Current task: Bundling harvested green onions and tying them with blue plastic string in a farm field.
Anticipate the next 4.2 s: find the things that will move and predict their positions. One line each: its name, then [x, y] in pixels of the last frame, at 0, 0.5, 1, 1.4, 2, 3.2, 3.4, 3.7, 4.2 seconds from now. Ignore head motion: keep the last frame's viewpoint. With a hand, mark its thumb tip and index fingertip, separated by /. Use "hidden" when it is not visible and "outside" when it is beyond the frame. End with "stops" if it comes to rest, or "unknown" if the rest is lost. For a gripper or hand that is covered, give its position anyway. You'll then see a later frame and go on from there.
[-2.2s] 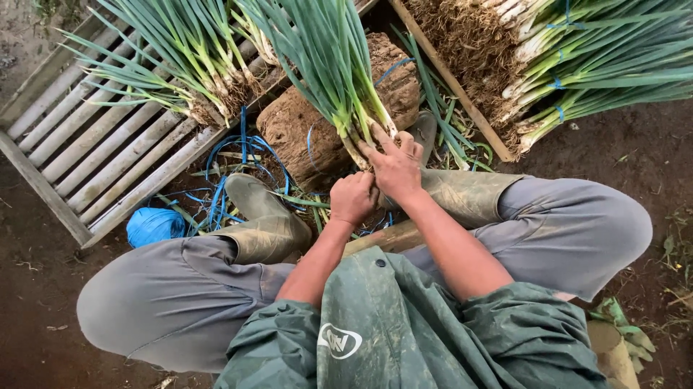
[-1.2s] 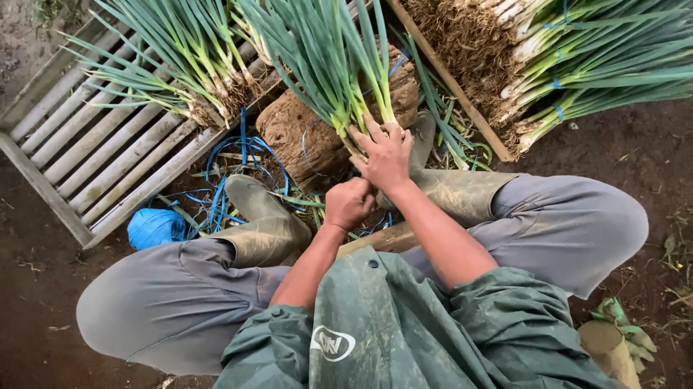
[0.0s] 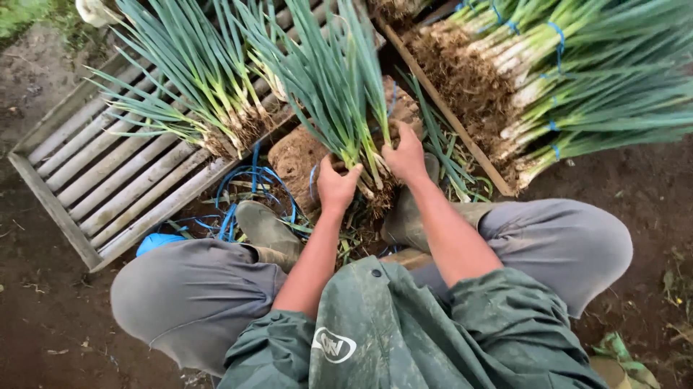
piece of blue plastic string: [392, 103] [392, 103] [392, 103] [392, 103] [392, 103] [383, 114] [376, 118] [355, 133] [353, 134]
left hand: [357, 166]/[332, 154] [357, 169]/[339, 159] [353, 159]/[332, 149] [349, 156]/[324, 142] [350, 155]/[323, 140] [351, 140]/[325, 127] [352, 139]/[324, 127] [355, 138]/[322, 126] [325, 166]/[314, 158]
right hand: [386, 147]/[392, 122] [376, 168]/[383, 130] [369, 158]/[362, 143] [361, 160]/[370, 121] [367, 158]/[361, 104] [383, 121]/[381, 126] [373, 129]/[372, 132] [362, 136]/[367, 139] [372, 135]/[371, 141]

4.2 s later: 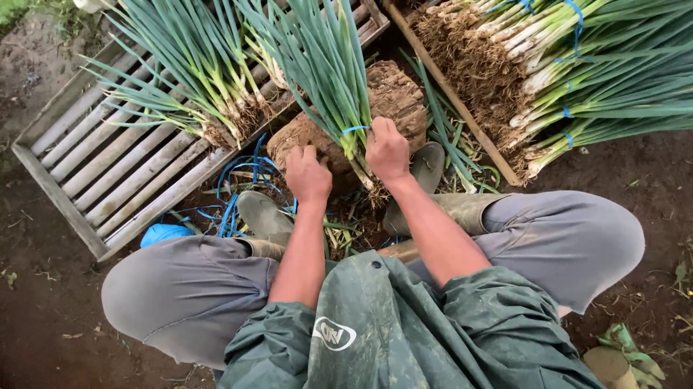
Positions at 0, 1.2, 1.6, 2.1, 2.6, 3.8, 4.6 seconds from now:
bunch of green onions: [334, 92] [334, 84] [333, 79] [334, 87] [335, 85] [336, 86] [290, 93]
piece of blue plastic string: [354, 130] [346, 133] [348, 134] [346, 148] [354, 146] [348, 148] [296, 148]
left hand: [326, 160]/[315, 152] [341, 141]/[342, 138] [340, 151]/[340, 132] [343, 139]/[341, 136] [349, 142]/[348, 136] [343, 139]/[343, 140] [286, 149]/[288, 150]
right hand: [374, 128]/[373, 135] [354, 131]/[356, 133] [353, 134]/[353, 131] [352, 144]/[348, 140] [357, 144]/[348, 141] [357, 143]/[360, 143] [316, 149]/[322, 149]

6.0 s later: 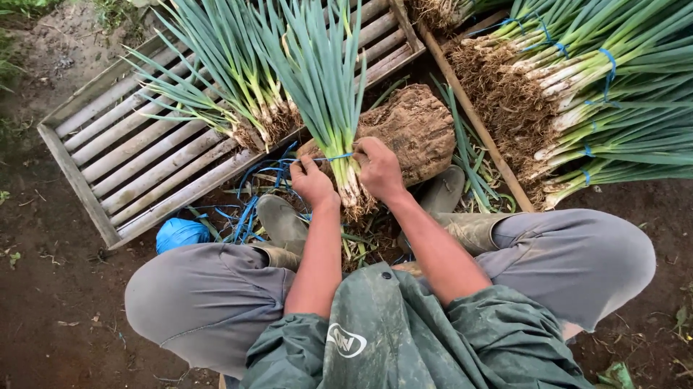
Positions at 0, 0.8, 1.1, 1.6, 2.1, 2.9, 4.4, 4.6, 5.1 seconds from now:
bunch of green onions: [328, 103] [347, 98] [352, 99] [354, 99] [367, 96] [363, 106] [381, 103] stops
piece of blue plastic string: [338, 157] [355, 153] [359, 154] [361, 156] [364, 154] [363, 143] [372, 160] [378, 159] [370, 170]
left hand: [304, 154]/[309, 156] [321, 141]/[328, 141] [328, 141]/[335, 146] [326, 145]/[333, 149] [327, 145]/[331, 150] [335, 147]/[338, 157] [371, 156]/[368, 159] [376, 160]/[372, 159] [385, 167]/[383, 165]
right hand: [352, 154]/[355, 155] [377, 150]/[381, 154] [385, 151]/[388, 154] [386, 153]/[388, 154] [382, 149]/[380, 150] [379, 147]/[380, 148] [381, 179]/[385, 175] [384, 180]/[387, 178] [382, 167]/[379, 154]

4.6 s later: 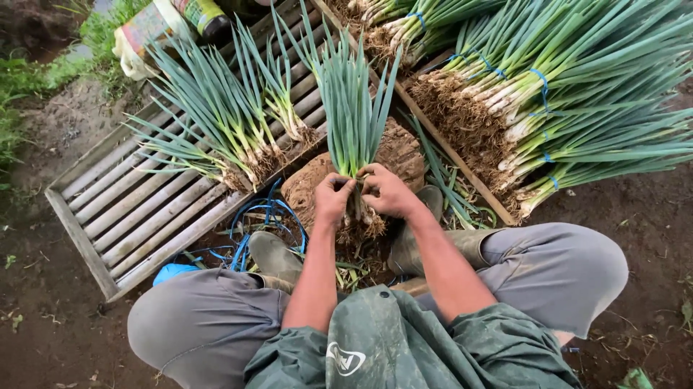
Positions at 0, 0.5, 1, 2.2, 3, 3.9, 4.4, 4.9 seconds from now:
left hand: [355, 180]/[352, 180] [362, 186]/[360, 184] [361, 185]/[360, 185] [354, 176]/[350, 177] [347, 175]/[345, 177] [331, 177]/[332, 180] [343, 182]/[337, 170] [345, 178]/[346, 181]
right hand: [362, 198]/[365, 195] [360, 186]/[355, 174] [361, 181]/[358, 186] [364, 175]/[364, 172] [369, 157]/[369, 168] [358, 178]/[365, 172] [354, 179]/[362, 175] [354, 179]/[365, 179]

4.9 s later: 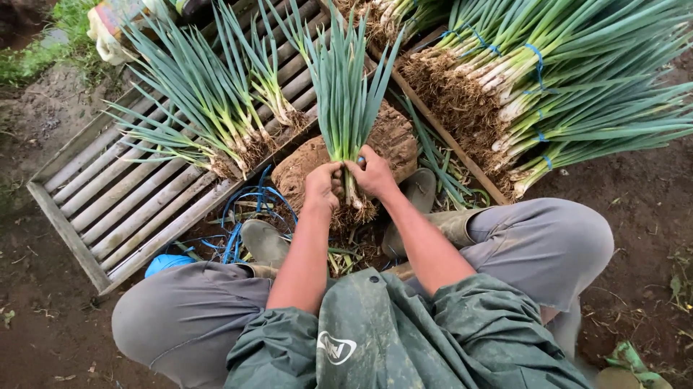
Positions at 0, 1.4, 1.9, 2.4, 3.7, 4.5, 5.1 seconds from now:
left hand: [336, 164]/[338, 167] [351, 168]/[354, 166] [348, 166]/[349, 166] [349, 168]/[349, 168] [342, 169]/[345, 166] [346, 166]/[348, 163] [347, 163]/[348, 161]

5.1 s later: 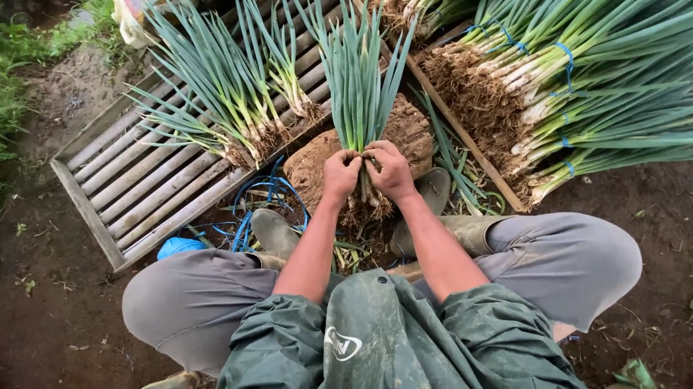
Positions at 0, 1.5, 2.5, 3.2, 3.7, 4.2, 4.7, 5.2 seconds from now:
bunch of green onions: [361, 106] [363, 99] outside hidden hidden [423, 32] stops
piece of blue plastic string: [362, 158] [358, 163] [458, 7] hidden hidden hidden [438, 22] hidden
piece of blue plastic string: hidden hidden hidden hidden [284, 188] [290, 180] [317, 119] [354, 136]
left hand: [362, 159]/[363, 157] [344, 144]/[335, 144] [323, 105]/[333, 97] [248, 160]/[249, 156] [293, 194]/[290, 199] [299, 179]/[300, 180] [314, 148]/[317, 147] [314, 165]/[314, 164]
right hand: [366, 160]/[364, 156] [359, 155]/[381, 142] [469, 27]/[496, 27] [378, 90]/[377, 89] [325, 144]/[323, 143] [326, 151]/[327, 149] [312, 135]/[308, 131] [383, 110]/[390, 119]

